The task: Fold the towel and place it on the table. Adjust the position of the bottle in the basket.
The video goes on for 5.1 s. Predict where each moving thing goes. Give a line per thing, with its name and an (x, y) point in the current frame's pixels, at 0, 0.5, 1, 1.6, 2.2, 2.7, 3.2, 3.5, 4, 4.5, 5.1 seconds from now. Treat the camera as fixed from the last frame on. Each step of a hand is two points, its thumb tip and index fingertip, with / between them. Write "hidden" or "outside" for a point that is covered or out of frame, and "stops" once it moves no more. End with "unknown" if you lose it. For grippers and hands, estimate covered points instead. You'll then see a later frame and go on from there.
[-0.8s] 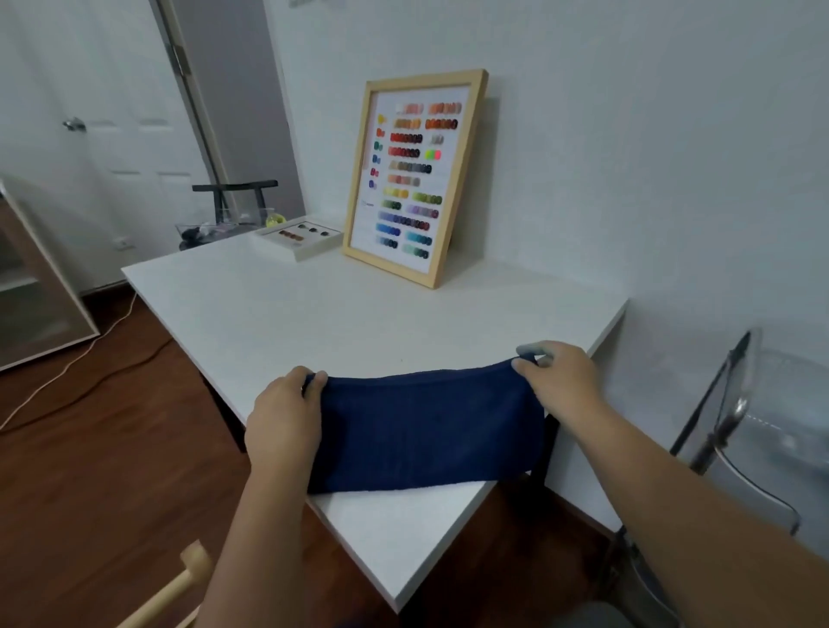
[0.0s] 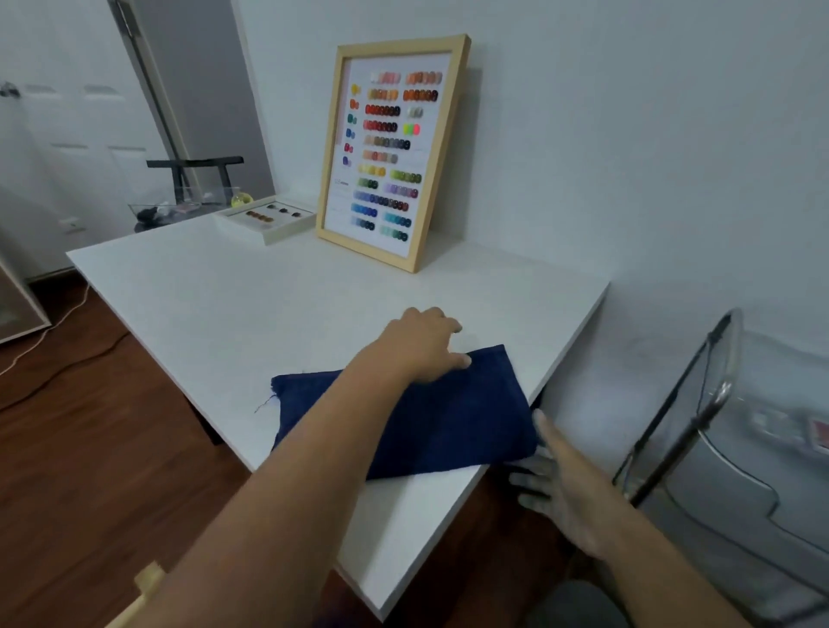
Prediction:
dark blue towel: (417, 417) (456, 405) (488, 336) (451, 375) (473, 385) (629, 358) stops
translucent pale green bottle: hidden hidden hidden hidden hidden outside outside outside outside (733, 383) (728, 373)
left hand: (471, 356)/(462, 322) (505, 340)/(497, 337) (464, 251)/(456, 256) (350, 353)/(390, 360) (447, 370)/(432, 331) (774, 250)/(797, 217) outside outside outside outside/(813, 317) (828, 349)/(764, 301)
right hand: (525, 415)/(515, 435) (543, 409)/(547, 412) (543, 272)/(544, 260) (486, 443)/(457, 428) (494, 387)/(502, 343) outside outside outside outside outside (826, 286)/outside

